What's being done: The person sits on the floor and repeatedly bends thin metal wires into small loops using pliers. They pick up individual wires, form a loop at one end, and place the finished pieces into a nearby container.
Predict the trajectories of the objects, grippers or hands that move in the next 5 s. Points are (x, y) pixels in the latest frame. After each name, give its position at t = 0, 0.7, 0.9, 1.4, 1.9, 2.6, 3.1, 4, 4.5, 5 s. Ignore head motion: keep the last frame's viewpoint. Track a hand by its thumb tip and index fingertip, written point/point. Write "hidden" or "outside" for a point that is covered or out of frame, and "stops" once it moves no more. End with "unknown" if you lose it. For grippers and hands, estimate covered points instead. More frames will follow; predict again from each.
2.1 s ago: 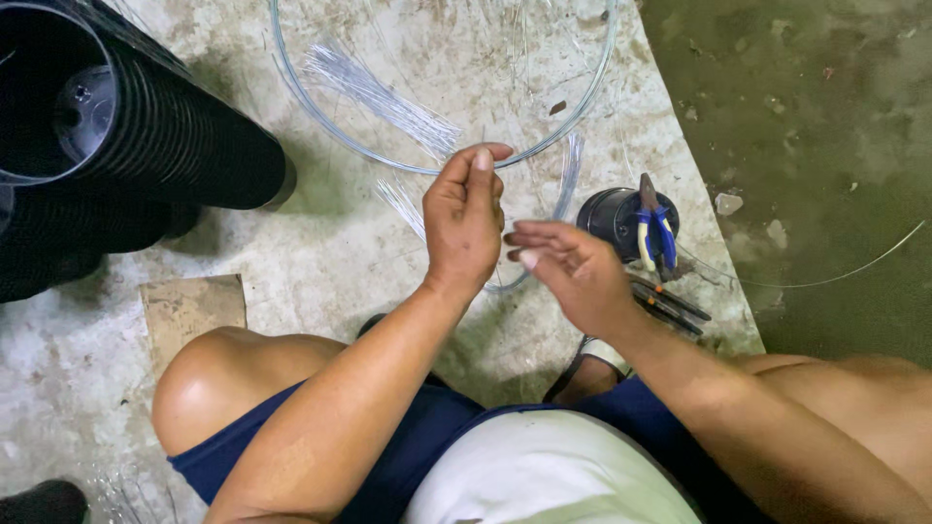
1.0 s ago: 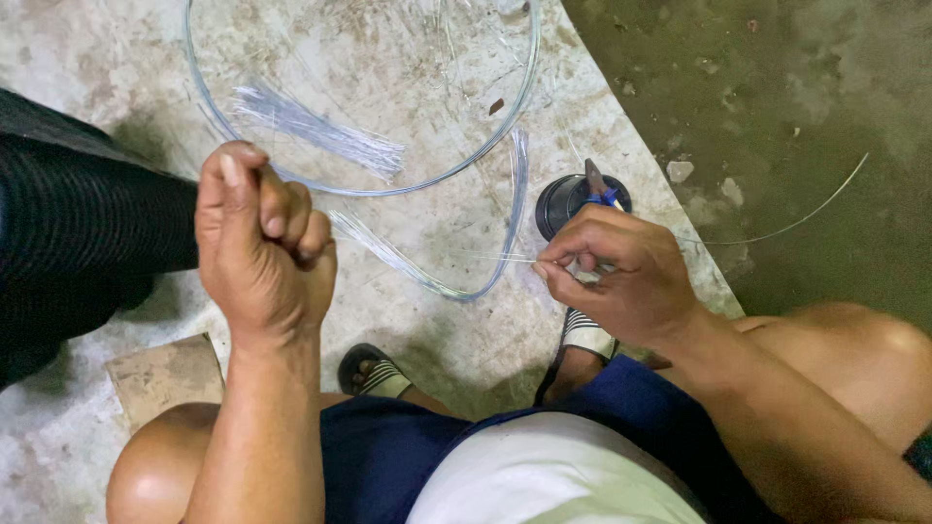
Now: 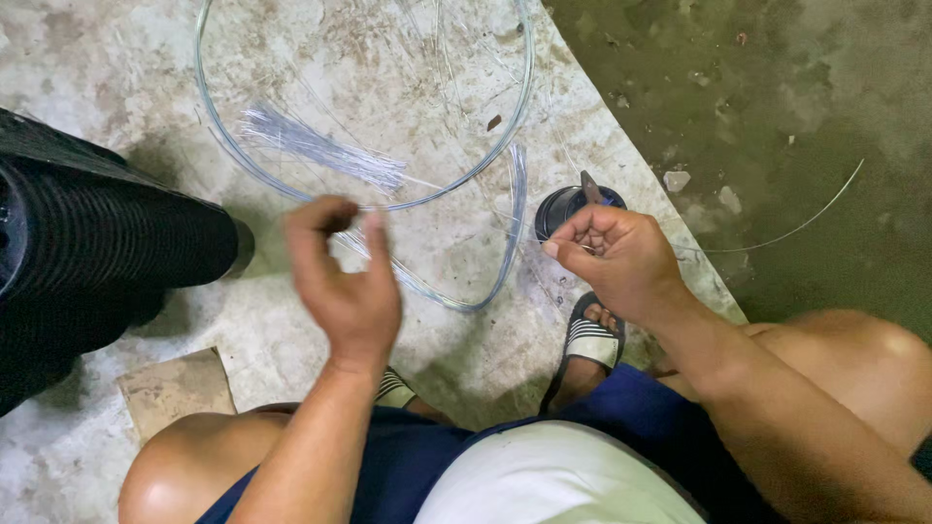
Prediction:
long thin wire strands with hooked end: (510, 229) (518, 259) (516, 257) (518, 257) (519, 280) (531, 277) (549, 290) (588, 289) (559, 276) (537, 259)
left hand: (381, 209)/(349, 191) (512, 262)/(515, 256) (510, 257)/(513, 251) (508, 265)/(508, 261) (519, 278)/(517, 297) (522, 285)/(517, 283) (543, 291)/(534, 316) (571, 312)/(573, 300) (548, 291)/(540, 306) (527, 271)/(510, 240)
right hand: (550, 247)/(554, 249) (533, 266)/(526, 265) (533, 260)/(524, 262) (529, 262)/(527, 262) (538, 302)/(529, 281) (549, 278)/(548, 286) (556, 302)/(559, 294) (615, 286)/(607, 296) (565, 284)/(563, 282) (544, 267)/(549, 257)

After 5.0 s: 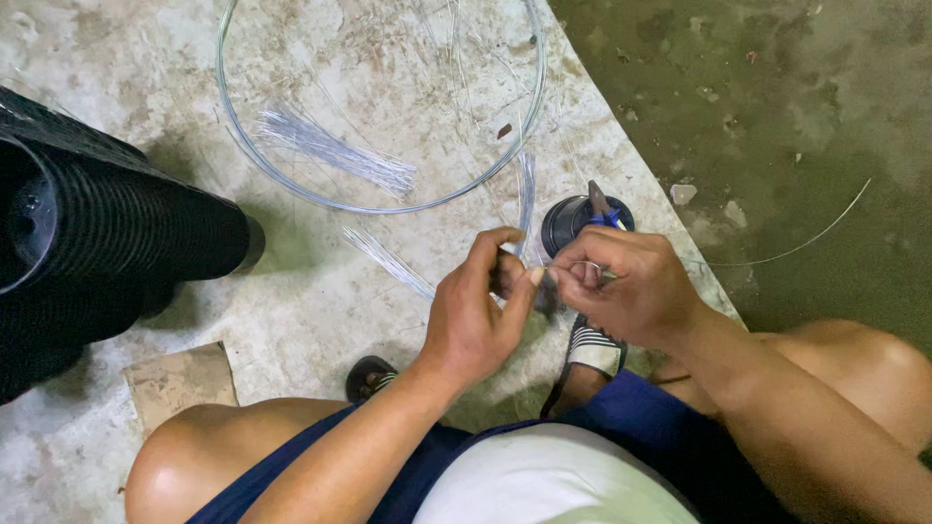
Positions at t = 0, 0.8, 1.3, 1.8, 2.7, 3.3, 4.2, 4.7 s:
long thin wire strands with hooked end: (546, 268) (565, 260) (615, 192) (537, 261) (478, 198) (367, 165) (357, 176) (376, 189)
single thin metal wire: hidden hidden hidden hidden hidden (430, 166) (453, 145) (489, 161)
left hand: (535, 279)/(519, 249) (535, 283)/(545, 270) (427, 253)/(434, 249) (524, 276)/(533, 253) (456, 233)/(459, 209) (369, 197)/(365, 161) (354, 188)/(358, 169) (370, 198)/(372, 185)
right hand: (553, 276)/(558, 266) (653, 224)/(647, 248) (885, 81)/(882, 104) (543, 270)/(544, 268) (505, 182)/(500, 185) (432, 163)/(429, 161) (461, 145)/(463, 145) (491, 173)/(493, 170)

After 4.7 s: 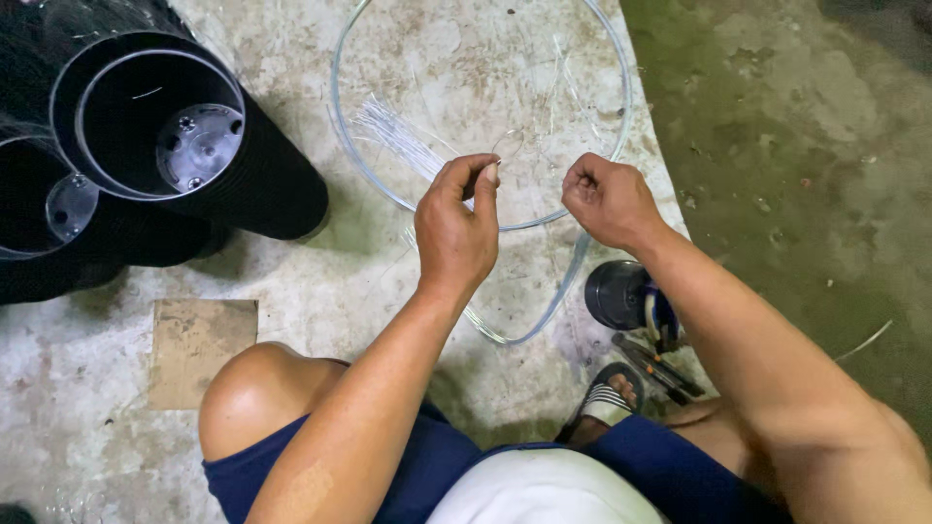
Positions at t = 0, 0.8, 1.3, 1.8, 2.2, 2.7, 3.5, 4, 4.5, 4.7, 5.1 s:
long thin wire strands with hooked end: (495, 164) (573, 241) (574, 245) (584, 243) (583, 248) (584, 250) (582, 255) (579, 257) (576, 257) stops
single thin metal wire: (571, 180) (575, 251) (529, 340) (567, 266) (570, 260) hidden hidden hidden hidden hidden hidden
left hand: (488, 169)/(491, 160) (574, 245)/(585, 231) (574, 245)/(575, 246) (570, 261)/(583, 234) (573, 263)/(582, 236) (574, 261)/(586, 238) (580, 262)/(585, 244) (576, 267)/(583, 247) (575, 264)/(578, 249) (571, 260)/(574, 246) (568, 256)/(567, 247)
right hand: (569, 191)/(571, 190) (589, 246)/(582, 245) (595, 241)/(594, 237) (603, 234)/(601, 238) (599, 241)/(599, 245) (618, 243)/(609, 231) (603, 255)/(603, 247) (602, 257)/(601, 249) (600, 257)/(598, 250) (593, 260)/(590, 255) (581, 267)/(588, 261)

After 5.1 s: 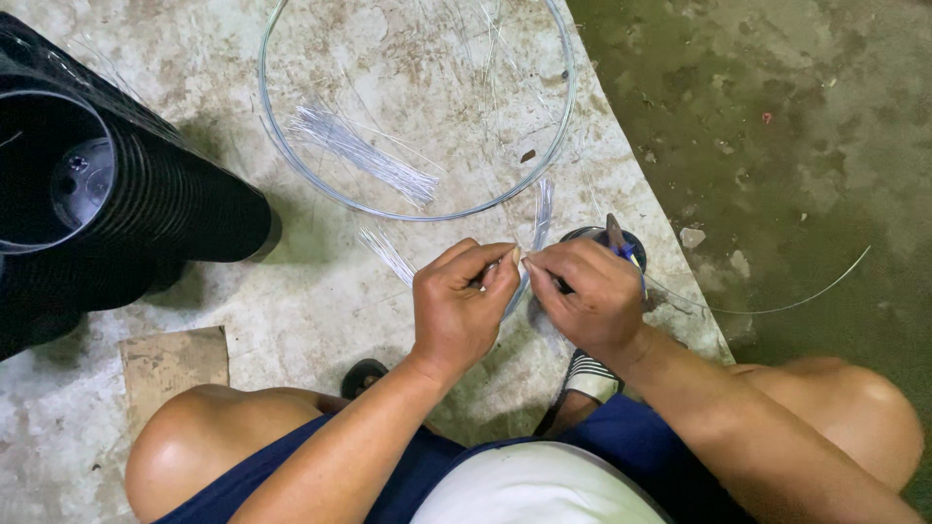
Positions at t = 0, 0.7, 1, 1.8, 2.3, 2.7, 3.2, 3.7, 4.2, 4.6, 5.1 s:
long thin wire strands with hooked end: (520, 258) (554, 293) (525, 270) (543, 297) (524, 268) (523, 261) (534, 284) (530, 278) (527, 268) (525, 265) (520, 284)
left hand: (514, 258)/(513, 247) (540, 303)/(545, 292) (518, 273)/(522, 264) (533, 307)/(540, 300) (517, 272)/(521, 265) (516, 264)/(518, 254) (525, 295)/(528, 288) (521, 287)/(524, 285) (517, 276)/(525, 264) (517, 271)/(521, 259) (512, 292)/(515, 287)
right hand: (532, 265)/(537, 259) (560, 282)/(556, 281) (539, 279)/(532, 276) (555, 288)/(556, 289) (540, 273)/(533, 271) (534, 273)/(527, 271) (550, 279)/(552, 271) (544, 279)/(535, 279) (542, 276)/(533, 283) (533, 275)/(530, 276) (532, 292)/(536, 281)

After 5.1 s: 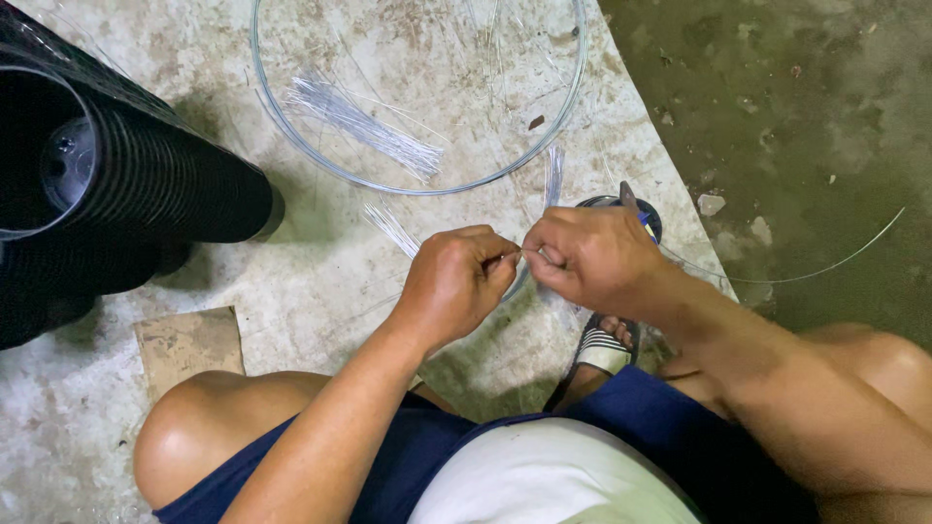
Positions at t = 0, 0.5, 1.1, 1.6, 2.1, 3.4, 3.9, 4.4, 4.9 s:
blue and cream handled pliers: (635, 208) (635, 208) (635, 208) (635, 208) (635, 208) (635, 208) (635, 208) (619, 206) (536, 209)
long thin wire strands with hooked end: (521, 253) (527, 249) (531, 256) (525, 246) (531, 260) (541, 221) (535, 232) (502, 207) (481, 190)
left hand: (513, 261)/(516, 257) (517, 259)/(517, 263) (522, 265)/(514, 260) (512, 255)/(505, 253) (524, 270)/(512, 268) (531, 245)/(517, 222) (535, 247)/(536, 239) (504, 225)/(508, 214) (478, 211)/(481, 202)
right hand: (535, 261)/(538, 249) (542, 243)/(540, 249) (544, 247)/(543, 257) (548, 256)/(546, 231) (542, 270)/(542, 251) (549, 236)/(543, 236) (584, 202)/(580, 200) (621, 237)/(652, 197) (586, 223)/(599, 217)

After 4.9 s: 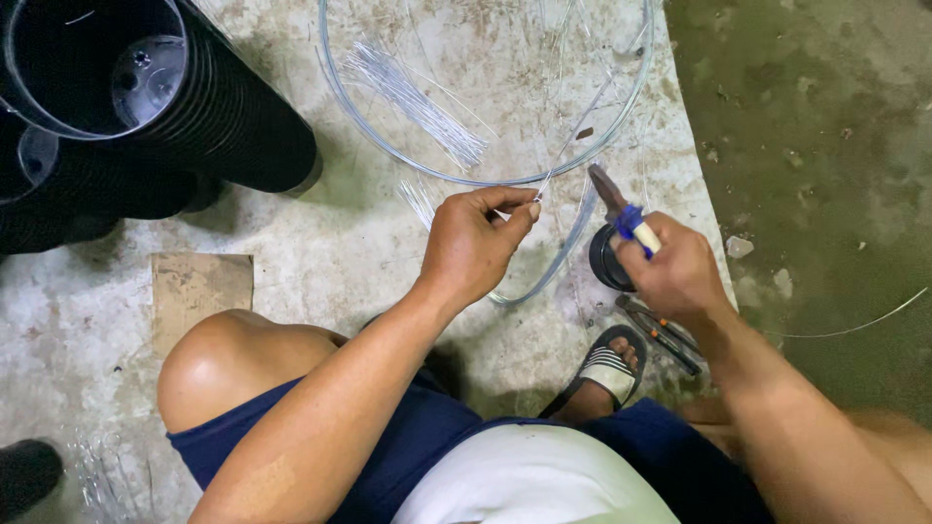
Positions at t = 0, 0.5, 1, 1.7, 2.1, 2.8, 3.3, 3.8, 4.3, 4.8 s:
blue and cream handled pliers: (625, 217) (602, 248) (612, 246) (612, 247) (604, 247) (603, 253) (615, 249) (595, 249) (603, 244) (605, 245)
long thin wire strands with hooked end: (540, 192) (539, 204) (537, 204) (544, 210) (542, 211) (547, 212) (553, 210) (544, 201) stops
left hand: (534, 211)/(535, 204) (535, 217)/(536, 202) (534, 211)/(530, 209) (534, 212)/(539, 227) (537, 214)/(545, 228) (535, 218)/(547, 229) (552, 228)/(544, 214) (538, 226)/(535, 203) (537, 222)/(537, 196) (543, 212)/(538, 213)
right hand: (624, 246)/(636, 243) (583, 274)/(596, 289) (585, 274)/(598, 278) (580, 282)/(575, 273) (576, 283)/(576, 276) (577, 277)/(582, 260) (590, 269)/(591, 260) (581, 270)/(596, 276) (577, 275)/(579, 276) (580, 270)/(586, 264)

